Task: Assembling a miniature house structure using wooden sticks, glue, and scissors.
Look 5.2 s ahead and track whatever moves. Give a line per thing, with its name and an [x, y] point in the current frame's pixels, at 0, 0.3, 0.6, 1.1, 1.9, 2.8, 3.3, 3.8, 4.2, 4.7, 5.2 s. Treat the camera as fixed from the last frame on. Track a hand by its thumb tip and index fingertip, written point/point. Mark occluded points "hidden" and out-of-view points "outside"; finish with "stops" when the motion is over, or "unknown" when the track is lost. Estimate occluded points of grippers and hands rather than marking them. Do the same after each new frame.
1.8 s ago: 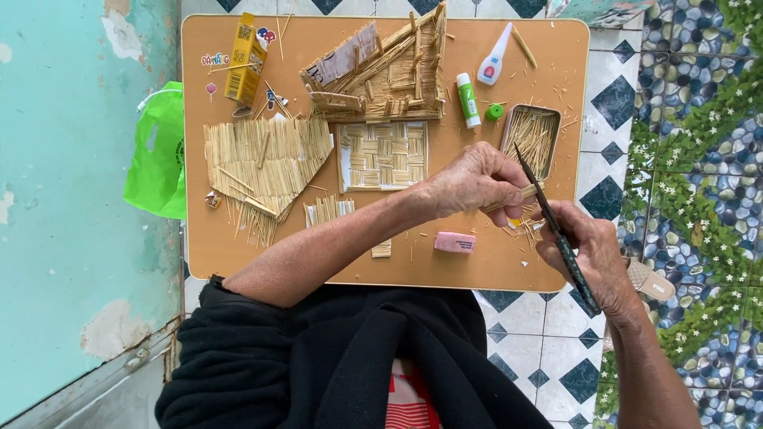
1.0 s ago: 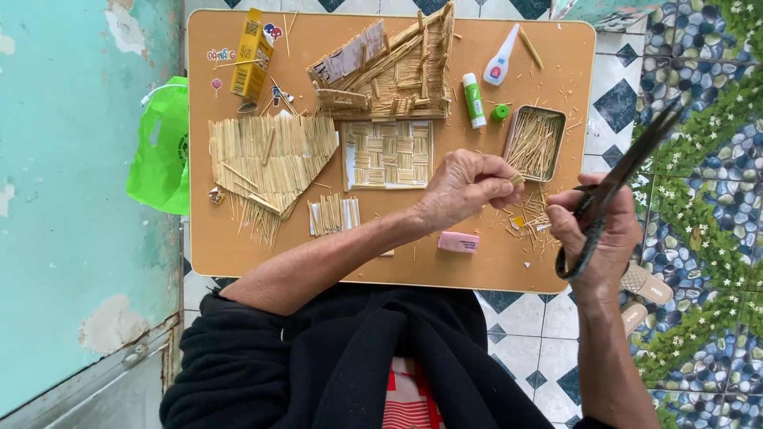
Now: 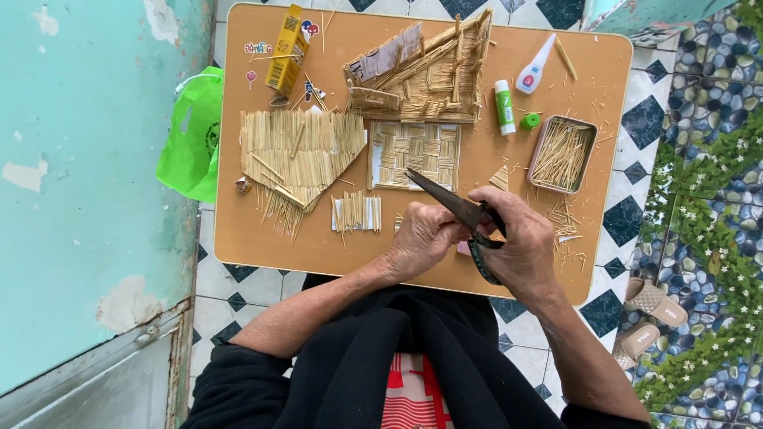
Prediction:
black scissors: [467, 216] [444, 210] [438, 197] [418, 177] [430, 166] [472, 197] [472, 195] [480, 184] [483, 192] stops
small bundle of wooden sticks: hidden hidden hidden hidden [362, 154] [408, 184] [433, 189] [439, 194] [451, 208] [453, 226] [455, 224]
left hand: [469, 224]/[473, 229] [458, 215]/[460, 222] [442, 213]/[450, 211] [415, 191]/[422, 193] [360, 157]/[363, 161] [408, 186]/[416, 186] [432, 190]/[438, 188] [447, 198]/[446, 191] [447, 201]/[451, 197] [444, 218]/[445, 220] [440, 208]/[446, 221]
right hand: [459, 226]/[472, 197] [444, 213]/[449, 189] [442, 205]/[437, 177] [408, 186]/[414, 156] [405, 197]/[418, 159] [429, 218]/[456, 183] [430, 208]/[460, 181] [438, 213]/[460, 183] [456, 227]/[467, 187] [466, 240]/[463, 200] [471, 237]/[467, 198]

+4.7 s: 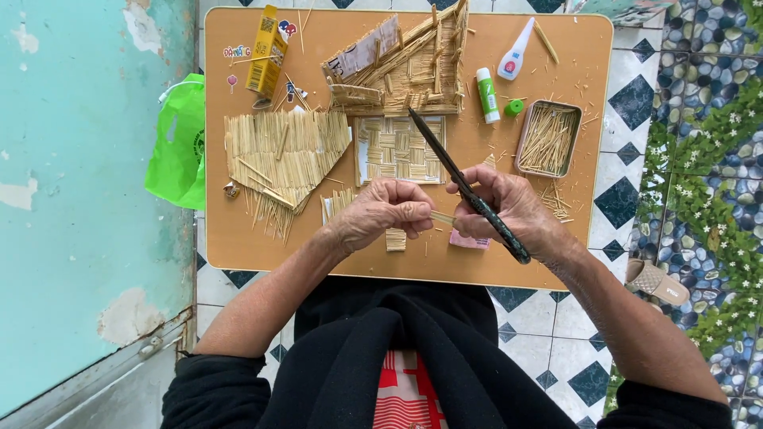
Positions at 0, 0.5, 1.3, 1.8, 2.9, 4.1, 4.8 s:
black scissors: [466, 188] [472, 185] [465, 188] [454, 194] [444, 197] [456, 280] [441, 264]
small bundle of wooden sticks: [441, 217] [443, 215] [442, 215] [439, 219] [437, 223] [423, 202] [427, 208]
left hand: [432, 210]/[434, 212] [428, 200]/[434, 212] [435, 214]/[436, 217] [426, 214]/[432, 218] [428, 224]/[427, 231] [410, 212]/[412, 221] [413, 219]/[414, 226]
right hand: [455, 230]/[450, 190] [460, 227]/[454, 188] [455, 223]/[449, 187] [454, 222]/[442, 189] [453, 225]/[435, 191] [436, 303]/[438, 264] [421, 287]/[430, 252]

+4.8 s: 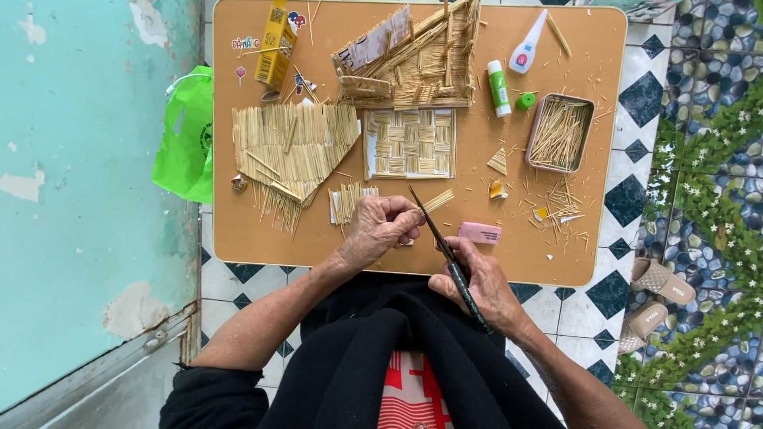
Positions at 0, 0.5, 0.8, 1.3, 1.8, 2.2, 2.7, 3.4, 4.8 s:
black scissors: [449, 259] [442, 256] [432, 256] [394, 258] [381, 268] [379, 276] [377, 272] [375, 215] [344, 154]
small bundle of wooden sticks: [435, 203] [425, 202] [412, 204] [368, 211] [356, 226] [354, 234] [349, 236] [344, 171] [325, 114]
left hand: [421, 213]/[423, 221] [413, 213]/[415, 220] [400, 213]/[402, 221] [359, 224]/[362, 233] [348, 239]/[350, 248] [347, 247]/[349, 255] [345, 250]/[347, 258] [335, 185]/[337, 193] [313, 127]/[316, 131]
right hand: [429, 282]/[438, 247] [422, 275]/[430, 246] [416, 273]/[420, 251] [379, 276]/[383, 258] [368, 285]/[372, 271] [369, 295]/[374, 279] [362, 294]/[372, 282] [367, 235]/[378, 221] [326, 168]/[334, 166]

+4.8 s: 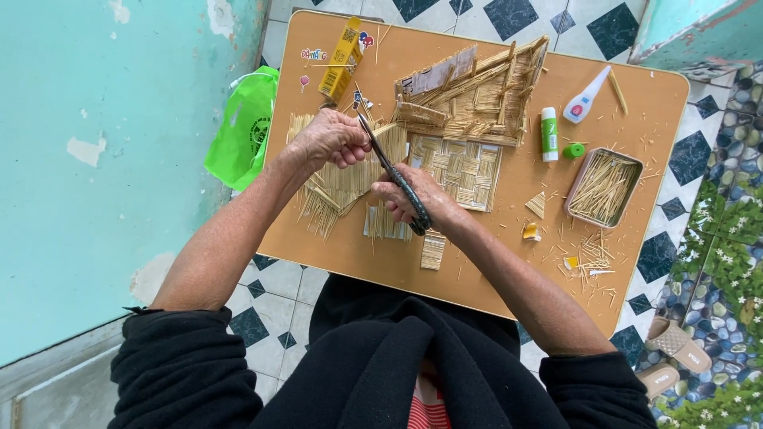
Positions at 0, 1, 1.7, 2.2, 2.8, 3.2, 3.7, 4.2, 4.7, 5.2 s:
black scissors: [392, 173] [391, 179] [388, 179] [388, 178] [391, 180] [389, 182] [385, 188] [387, 191] stops
small bundle of wooden sticks: [380, 131] [381, 139] [383, 145] [384, 146] [383, 146] [382, 149] [377, 152] [377, 155] [373, 158] [370, 161]
left hand: [366, 142]/[368, 146] [366, 150]/[369, 154] [370, 154]/[372, 158] [371, 155]/[374, 159] [371, 156]/[374, 159] [369, 158]/[372, 163] [366, 162]/[369, 166] [366, 163]/[369, 167] [366, 167]/[370, 171] [362, 169]/[366, 173]
right hand: [374, 184]/[380, 182] [371, 187]/[379, 191] [378, 193]/[380, 192] [387, 201]/[384, 199] [387, 201]/[383, 199] [384, 200]/[381, 201] [390, 206]/[381, 204] stops

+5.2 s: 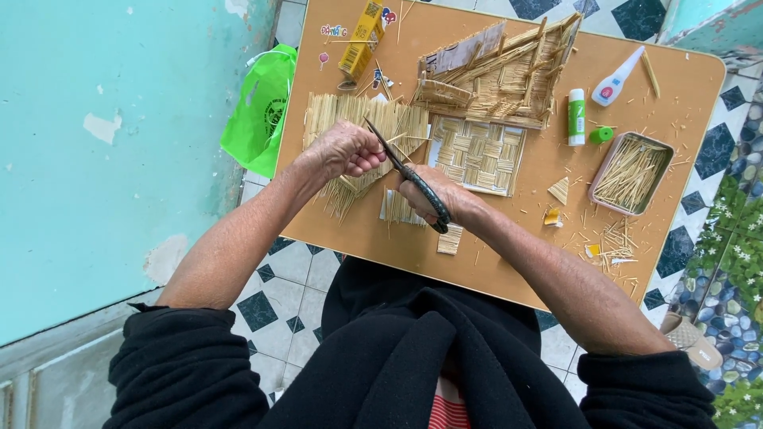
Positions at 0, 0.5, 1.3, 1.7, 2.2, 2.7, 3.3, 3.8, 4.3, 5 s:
black scissors: [405, 173] [403, 170] [402, 174] [524, 189] [667, 194] [659, 162] [666, 157] stops
small bundle of wooden sticks: [387, 143] [383, 143] [378, 147] [375, 149] [402, 180] [412, 191] [415, 191] [434, 188] [432, 182] [429, 183]
left hand: [379, 151]/[383, 156] [376, 150]/[381, 154] [374, 154]/[379, 159] [375, 151]/[377, 159] [404, 184]/[407, 194] [413, 194]/[417, 204] [416, 192]/[421, 201] [435, 187]/[439, 196] stops
right hand: [407, 191]/[400, 191] [398, 187]/[396, 189] [403, 194]/[400, 192] [492, 202]/[496, 174] [646, 234]/[684, 195] [628, 190]/[682, 183] [611, 181]/[622, 174] [519, 170]/[530, 168] [519, 168]/[527, 171] [510, 153]/[513, 153]

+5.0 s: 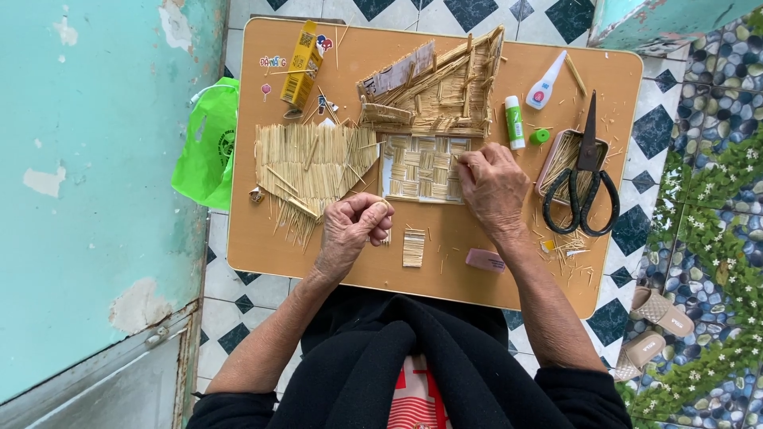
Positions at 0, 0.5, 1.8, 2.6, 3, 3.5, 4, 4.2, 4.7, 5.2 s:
small bundle of wooden sticks: [385, 203] [380, 200] [378, 201] [358, 192] [355, 195] [349, 196] [363, 203] hidden hidden hidden
green and white glue stick: [514, 122] [514, 122] [514, 122] [514, 122] [514, 122] [514, 118] [510, 131] [437, 171] [406, 164] [403, 163]
single short wooden stick: [457, 158] [454, 155] [441, 174] [444, 232] [444, 242] stops
left hand: [387, 202]/[392, 211] [383, 201]/[388, 209] [383, 200]/[387, 206] [359, 191]/[364, 196] [356, 194]/[362, 200] [349, 195]/[355, 200] [361, 200]/[365, 202] [382, 210]/[379, 216] stops
right hand: [461, 163]/[464, 163] [462, 163]/[467, 164] [444, 179]/[442, 176] [455, 234]/[453, 234] [508, 181]/[509, 181] [509, 128]/[532, 128] [506, 145]/[522, 141] [438, 180]/[444, 165] [409, 171]/[405, 157] [406, 168]/[399, 160]

